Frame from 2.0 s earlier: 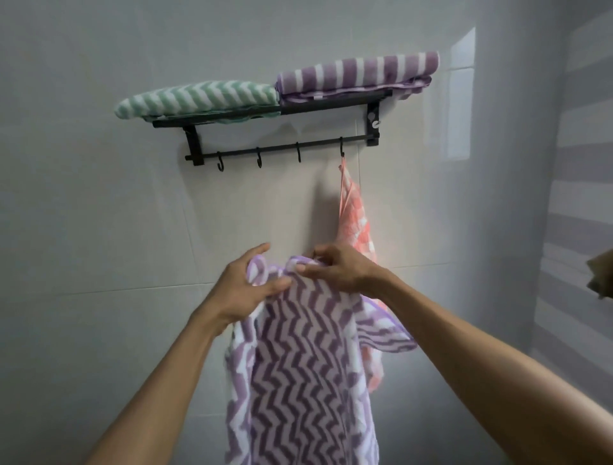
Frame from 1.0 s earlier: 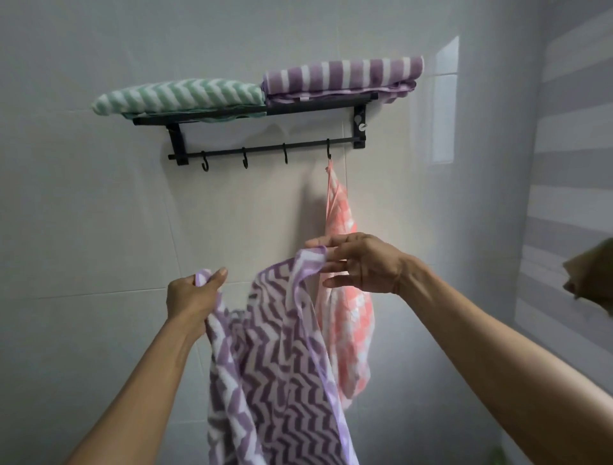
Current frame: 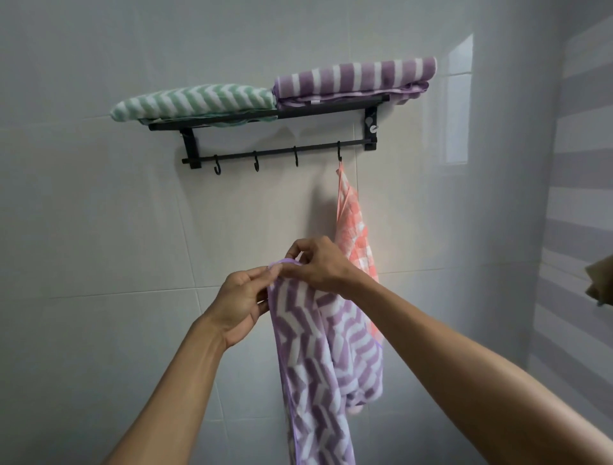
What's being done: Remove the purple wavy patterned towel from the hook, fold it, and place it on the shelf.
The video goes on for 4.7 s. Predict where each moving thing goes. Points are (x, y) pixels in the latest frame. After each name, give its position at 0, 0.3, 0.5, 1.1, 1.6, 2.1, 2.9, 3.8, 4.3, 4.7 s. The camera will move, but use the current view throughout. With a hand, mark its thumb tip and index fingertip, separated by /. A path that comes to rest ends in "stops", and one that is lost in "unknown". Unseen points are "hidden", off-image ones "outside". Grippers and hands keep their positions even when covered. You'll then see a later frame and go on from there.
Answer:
purple and white zigzag towel: (319, 355) (307, 354) (281, 347) (293, 344) (287, 345) (287, 366) (300, 382) (309, 404) (327, 397) (298, 386)
left hand: (277, 269)/(293, 267) (261, 268)/(278, 266) (216, 255)/(233, 255) (189, 253)/(192, 262) (178, 240)/(179, 245) (181, 264)/(177, 269) (214, 279)/(221, 292) (232, 348)/(226, 352) (229, 345)/(224, 347) (225, 286)/(227, 293)
right hand: (274, 265)/(288, 267) (286, 297)/(300, 300) (325, 347)/(343, 345) (372, 228)/(369, 223) (352, 221)/(362, 222) (360, 236)/(361, 239) (361, 266)/(357, 283) (364, 326)/(361, 331) (375, 278)/(368, 284) (366, 286)/(364, 290)

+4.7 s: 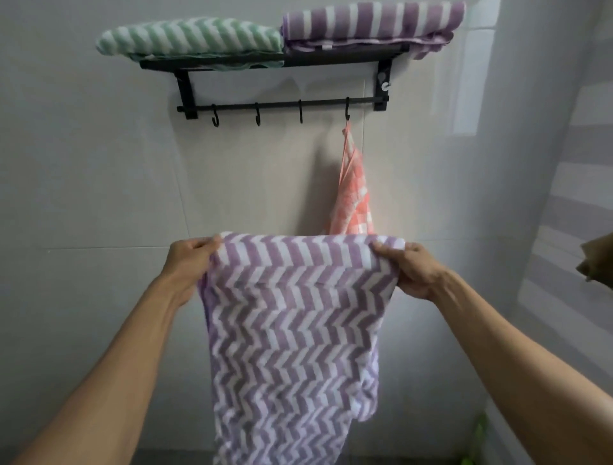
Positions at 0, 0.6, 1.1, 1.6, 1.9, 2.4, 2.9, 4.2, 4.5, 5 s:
purple and white zigzag towel: (295, 340) (307, 355) (312, 349) (319, 353) (304, 356) (324, 359) (309, 368) (291, 371) (296, 374) (287, 354)
left hand: (224, 242)/(226, 249) (237, 272)/(232, 272) (223, 254)/(226, 251) (232, 262)/(209, 245) (218, 254)/(217, 251) (240, 281)/(230, 259) (231, 263)/(226, 261) (224, 292)/(226, 295) (213, 289)/(219, 290) (214, 267)/(187, 267)
right hand: (369, 248)/(365, 253) (371, 258)/(371, 261) (377, 251)/(379, 253) (383, 247)/(386, 253) (383, 246)/(395, 237) (386, 245)/(388, 241) (393, 267)/(397, 263) (374, 287)/(360, 298) (366, 290)/(357, 295) (361, 267)/(361, 272)

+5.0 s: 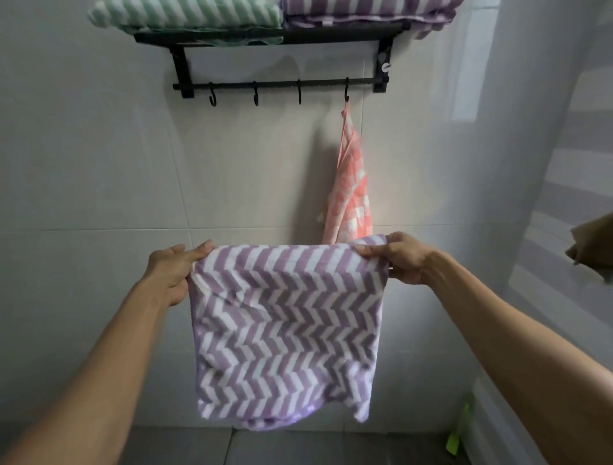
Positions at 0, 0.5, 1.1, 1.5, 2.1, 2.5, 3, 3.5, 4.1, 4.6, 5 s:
purple and white zigzag towel: (285, 328) (290, 315) (291, 305) (285, 316) (288, 339) (281, 334) (258, 163) (267, 236) (280, 300) (239, 295) (204, 284)
left hand: (214, 245)/(187, 245) (212, 244)/(196, 229) (222, 269)/(217, 242) (215, 261)/(209, 256) (219, 271)/(214, 286) (214, 311)/(219, 310) (152, 171)/(150, 168) (152, 218)/(153, 219) (208, 291)/(212, 299) (164, 245)/(172, 259) (109, 241)/(121, 250)
right hand: (358, 245)/(358, 251) (356, 238)/(359, 249) (365, 251)/(359, 237) (359, 251)/(364, 249) (351, 267)/(344, 280) (350, 287)/(337, 294) (350, 159)/(352, 139) (364, 198)/(355, 198) (350, 243)/(348, 243) (305, 296)/(297, 296) (270, 271)/(276, 272)

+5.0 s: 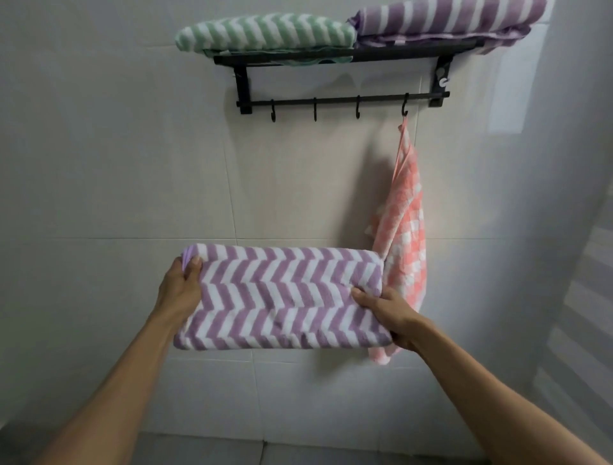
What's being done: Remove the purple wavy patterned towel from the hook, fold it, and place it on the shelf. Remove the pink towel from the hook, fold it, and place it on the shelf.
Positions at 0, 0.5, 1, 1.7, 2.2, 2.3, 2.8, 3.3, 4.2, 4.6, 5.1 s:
purple and white zigzag towel: (284, 297) (299, 283) (317, 210) (284, 46) outside outside (274, 7) (271, 12) (271, 1) (271, 2) outside
left hand: (195, 253)/(200, 262) (204, 270)/(208, 278) (156, 158)/(169, 185) outside outside outside (189, 0)/(192, 8) (188, 24)/(192, 29) outside outside (301, 63)/(304, 86)
right hand: (351, 286)/(352, 287) (372, 261)/(371, 271) (484, 182)/(475, 197) outside outside outside outside outside/(338, 6) outside outside (418, 86)/(416, 80)

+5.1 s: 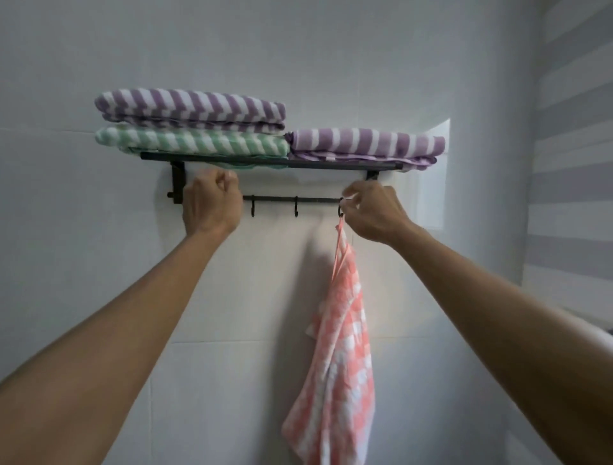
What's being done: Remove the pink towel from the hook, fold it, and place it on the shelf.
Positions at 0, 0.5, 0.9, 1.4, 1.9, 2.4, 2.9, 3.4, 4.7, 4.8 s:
pink and white checkered towel: (337, 364) (337, 364) (343, 320) (343, 306) (341, 317) (322, 378) outside outside outside outside
left hand: (226, 171)/(229, 192) (318, 271)/(319, 277) (350, 267)/(343, 270) (342, 255)/(340, 254) (329, 244)/(329, 254) (272, 275)/(276, 289) (282, 358)/(283, 370) (14, 316)/(9, 336) (171, 381)/(182, 386) (173, 384)/(180, 391)
right hand: (345, 202)/(344, 195) (372, 263)/(373, 258) (352, 246)/(354, 243) (347, 240)/(348, 237) (356, 246)/(354, 239) (382, 283)/(374, 284) (279, 338)/(279, 327) (349, 426)/(348, 430) (348, 361)/(347, 359) (351, 338)/(343, 354)

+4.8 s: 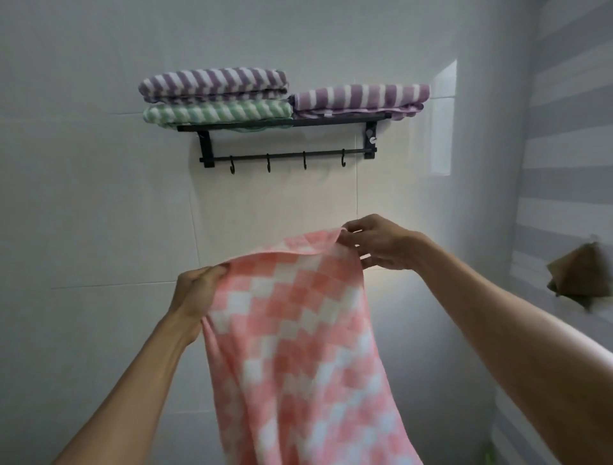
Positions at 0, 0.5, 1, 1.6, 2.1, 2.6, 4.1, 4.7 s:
pink and white checkered towel: (302, 355) (313, 355) (287, 374) (275, 350) (279, 346) (302, 352) (305, 353) (324, 337)
left hand: (228, 269)/(233, 275) (267, 253)/(274, 254) (271, 260)/(285, 258) (270, 251)/(267, 268) (277, 287)/(265, 300) (297, 255)/(289, 262) (308, 266)/(298, 264) (249, 265)/(242, 285)
right hand: (336, 237)/(332, 249) (280, 234)/(287, 248) (265, 237)/(268, 261) (293, 213)/(288, 231) (310, 228)/(304, 235) (302, 264)/(302, 273) (311, 266)/(308, 272) (363, 241)/(360, 250)

